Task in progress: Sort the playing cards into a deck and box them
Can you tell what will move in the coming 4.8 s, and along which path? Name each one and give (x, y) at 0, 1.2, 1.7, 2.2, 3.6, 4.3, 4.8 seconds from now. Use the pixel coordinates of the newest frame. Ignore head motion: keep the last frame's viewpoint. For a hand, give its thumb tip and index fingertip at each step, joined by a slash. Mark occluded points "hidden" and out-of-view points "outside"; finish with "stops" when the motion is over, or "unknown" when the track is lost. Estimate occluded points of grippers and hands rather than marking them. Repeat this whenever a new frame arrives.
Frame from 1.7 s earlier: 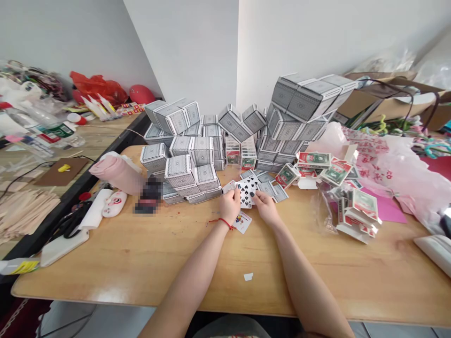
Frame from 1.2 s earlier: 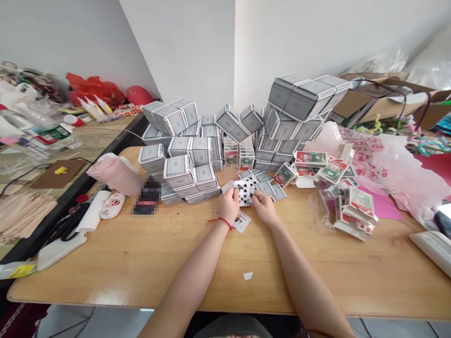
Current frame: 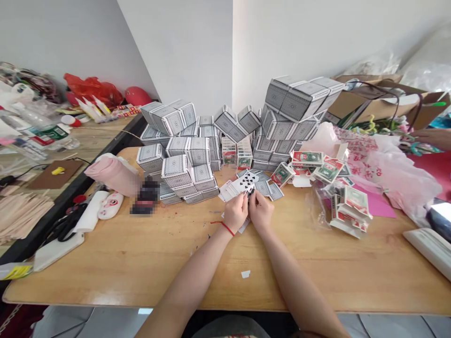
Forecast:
spade playing cards bunch: (247, 189) (240, 193) (244, 194) (244, 195) (246, 196) (245, 196) (245, 200)
left hand: (246, 198)/(248, 199) (232, 190)/(235, 199) (238, 189)/(237, 201) (239, 191)/(240, 204) (239, 192)/(243, 190) (237, 191)/(241, 190) (235, 192)/(241, 193)
right hand: (253, 195)/(251, 205) (252, 191)/(244, 187) (249, 191)/(245, 192) (250, 191)/(246, 197) (253, 191)/(248, 192) stops

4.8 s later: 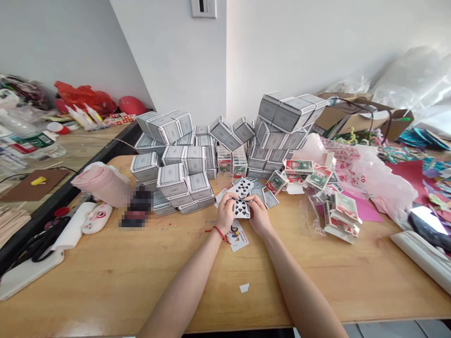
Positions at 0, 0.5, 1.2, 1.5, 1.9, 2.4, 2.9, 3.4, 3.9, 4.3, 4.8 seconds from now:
spade playing cards bunch: (242, 208) (239, 209) (237, 207) (235, 208) (237, 207) (237, 216) (235, 215) (240, 201) (238, 203) stops
left hand: (232, 200)/(237, 201) (237, 199)/(237, 196) (237, 201)/(238, 200) (235, 200)/(236, 202) (234, 199)/(233, 205) (237, 201)/(233, 209) (237, 200)/(231, 210) (236, 200)/(233, 201) stops
right hand: (247, 202)/(246, 202) (249, 203)/(245, 203) (241, 205)/(242, 205) (240, 207)/(239, 209) (239, 209)/(238, 212) (240, 206)/(242, 212) (238, 206)/(240, 211) (247, 199)/(247, 202) (245, 201)/(242, 199) (242, 204)/(242, 203) (248, 201)/(248, 200)

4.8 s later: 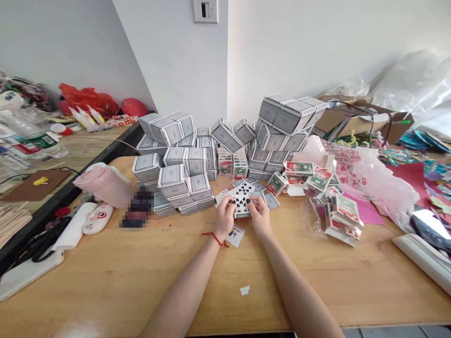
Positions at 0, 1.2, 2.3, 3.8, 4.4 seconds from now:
right hand: (248, 202)/(249, 201) (243, 207)/(244, 204) (242, 207)/(243, 204) stops

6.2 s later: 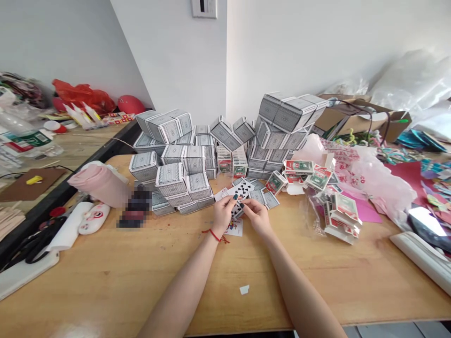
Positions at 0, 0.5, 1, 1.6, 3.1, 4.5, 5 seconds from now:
spade playing cards bunch: (237, 209) (238, 215) (238, 214) (236, 213) (240, 205) (235, 200) (243, 200)
left hand: (237, 198)/(241, 200) (239, 201)/(244, 206) (241, 203)/(241, 210) (239, 202)/(236, 208) (235, 199)/(234, 213) (227, 197)/(228, 195) (233, 198)/(234, 201)
right hand: (243, 207)/(241, 206) (240, 209)/(248, 216) (240, 212)/(247, 218) (238, 212)/(246, 220) (245, 201)/(246, 213) (240, 204)/(237, 202) (253, 199)/(251, 195)

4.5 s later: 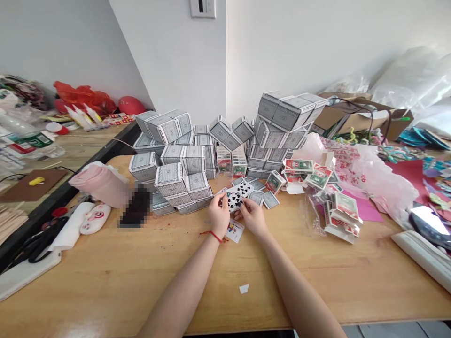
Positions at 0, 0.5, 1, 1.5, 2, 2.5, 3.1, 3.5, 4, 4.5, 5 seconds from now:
spade playing cards bunch: (235, 200) (242, 200) (243, 197) (242, 200) (243, 198) (242, 200) (242, 202) (243, 201) (243, 204) stops
left hand: (226, 196)/(227, 195) (232, 198)/(233, 200) (232, 197)/(229, 194) (236, 200)/(233, 201) (236, 201)/(233, 201) (245, 207)/(241, 198) (245, 213)/(246, 197) (241, 209)/(237, 210) (242, 217)/(241, 215) stops
right hand: (240, 204)/(236, 201) (253, 198)/(250, 195) (253, 201)/(258, 203) (250, 199)/(252, 201) (250, 198)/(256, 203) (246, 202)/(252, 188) (244, 205)/(249, 189) (253, 196)/(252, 189) (247, 200)/(244, 192) (244, 202)/(241, 193) (244, 201)/(240, 196)

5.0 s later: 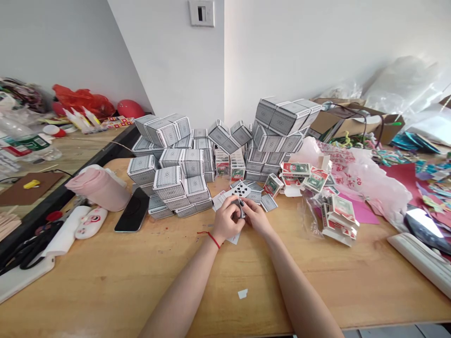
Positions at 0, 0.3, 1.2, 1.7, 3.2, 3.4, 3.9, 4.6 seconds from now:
left hand: (239, 219)/(238, 218) (239, 220)/(238, 220) (236, 201)/(238, 210) (241, 207)/(236, 205) (240, 212)/(240, 195) stops
right hand: (242, 204)/(239, 199) (243, 204)/(241, 201) (241, 210)/(251, 190) (244, 205)/(248, 191) (247, 202)/(240, 205) (246, 203)/(240, 203) (246, 203)/(241, 205) (246, 203)/(244, 205)

